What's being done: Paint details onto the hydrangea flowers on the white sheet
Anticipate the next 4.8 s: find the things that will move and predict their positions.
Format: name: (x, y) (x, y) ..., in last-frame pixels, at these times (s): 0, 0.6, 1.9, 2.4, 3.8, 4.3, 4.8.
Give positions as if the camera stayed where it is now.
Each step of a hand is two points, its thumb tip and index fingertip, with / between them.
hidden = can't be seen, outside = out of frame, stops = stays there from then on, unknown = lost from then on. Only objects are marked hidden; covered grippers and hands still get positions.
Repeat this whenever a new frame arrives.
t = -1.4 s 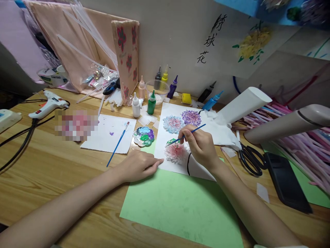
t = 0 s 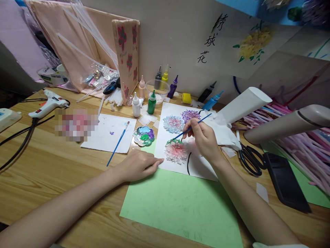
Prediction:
thin blue paintbrush: (190, 128) (190, 128) (191, 128) (191, 128) (167, 137) (180, 132) (187, 129)
right hand: (191, 121)/(182, 132) (192, 118)/(184, 129) (192, 118)/(185, 129) (193, 118)/(186, 129) (166, 137)/(160, 139) (179, 129)/(172, 136) (187, 120)/(183, 133)

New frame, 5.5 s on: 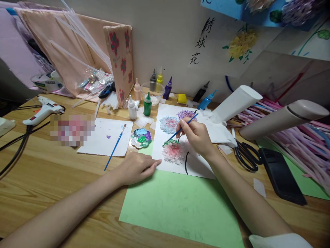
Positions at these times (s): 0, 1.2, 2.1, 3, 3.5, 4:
thin blue paintbrush: (180, 130) (184, 127) (184, 130) (187, 127) (187, 129) (189, 127)
right hand: (181, 121)/(178, 133) (185, 120)/(179, 132) (187, 120)/(180, 132) (191, 116)/(184, 127) stops

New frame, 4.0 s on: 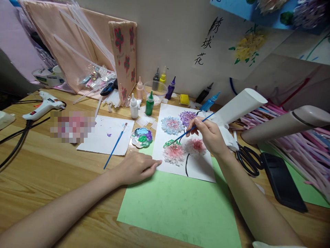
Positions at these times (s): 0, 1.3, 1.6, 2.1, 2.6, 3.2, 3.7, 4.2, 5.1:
thin blue paintbrush: (192, 129) (171, 139) (166, 139) (208, 156) (201, 161) (198, 160) (201, 159) (178, 164) (117, 151)
left hand: (157, 165)/(155, 169) (158, 165)/(157, 168) (158, 165)/(153, 170) (158, 165)/(151, 169) (158, 165)/(155, 168) (157, 165)/(155, 168) (158, 165)/(153, 169) (160, 164)/(162, 186) (103, 130)/(102, 142)
right hand: (195, 118)/(188, 130) (175, 137)/(168, 139) (169, 138)/(162, 140) (217, 154)/(203, 157) (210, 162)/(198, 162) (206, 160)/(196, 161) (207, 158)/(197, 160) (181, 171)/(171, 168) (123, 158)/(115, 157)

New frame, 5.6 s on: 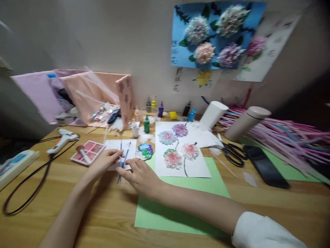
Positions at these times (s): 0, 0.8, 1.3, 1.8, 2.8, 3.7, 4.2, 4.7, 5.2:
thin blue paintbrush: (121, 161) (160, 158) (159, 160) (158, 160) (159, 159) (160, 163) (160, 162) (159, 163) (163, 166)
thin wooden stick: (223, 163) (221, 168) (227, 157) (189, 141) (171, 151) (172, 152) (209, 150) (221, 162) (221, 161)
left hand: (129, 152)/(122, 160) (162, 152)/(161, 161) (159, 154)/(160, 163) (159, 154)/(161, 163) (159, 154)/(161, 163) (162, 156)/(164, 165) (162, 156)/(163, 166) (161, 155)/(161, 164) (166, 159)/(164, 166)
right hand: (131, 172)/(119, 169) (227, 168)/(229, 170) (231, 170)/(235, 172) (192, 139)/(192, 139) (174, 156)/(171, 155) (175, 156)/(172, 157) (217, 159)/(209, 154) (232, 165)/(219, 158) (220, 161)/(221, 160)

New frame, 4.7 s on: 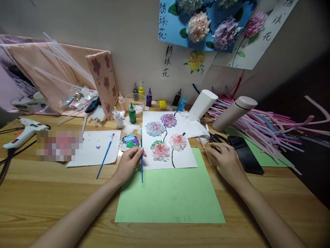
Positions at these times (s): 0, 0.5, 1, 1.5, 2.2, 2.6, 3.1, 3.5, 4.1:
thin blue paintbrush: (142, 156) (146, 159) (147, 159) (151, 172) (141, 163) (143, 157) (143, 156) (182, 144) (182, 148)
left hand: (144, 148)/(145, 157) (149, 152)/(147, 160) (150, 150)/(148, 158) (156, 160)/(152, 170) (143, 148)/(143, 160) (146, 165)/(145, 176) (145, 166)/(145, 173) (145, 161)/(140, 172) (146, 161)/(141, 172)
right hand: (216, 154)/(204, 148) (204, 151)/(205, 150) (212, 151)/(209, 148) (183, 165)/(176, 159) (146, 171)/(139, 173) (149, 160)/(141, 158) (149, 159)/(140, 158) (190, 147)/(187, 146) (188, 148)/(186, 148)

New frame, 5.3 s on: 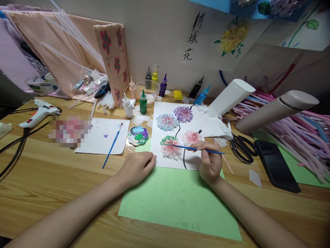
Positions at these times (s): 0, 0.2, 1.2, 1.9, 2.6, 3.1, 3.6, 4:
thin blue paintbrush: (194, 149) (199, 152) (197, 151) (196, 155) (156, 148) (174, 144) (243, 135) (275, 129)
left hand: (155, 157)/(147, 167) (155, 157)/(147, 167) (155, 157)/(147, 167) (155, 157)/(148, 168) (153, 159)/(150, 167) (163, 181)/(166, 176) (163, 181)/(174, 171) (167, 179)/(176, 165)
right hand: (204, 151)/(200, 150) (205, 153)/(202, 152) (201, 153)/(198, 152) (199, 159)/(196, 156) (163, 156)/(153, 151) (186, 157)/(175, 151) (256, 152)/(243, 144) (319, 130)/(289, 136)

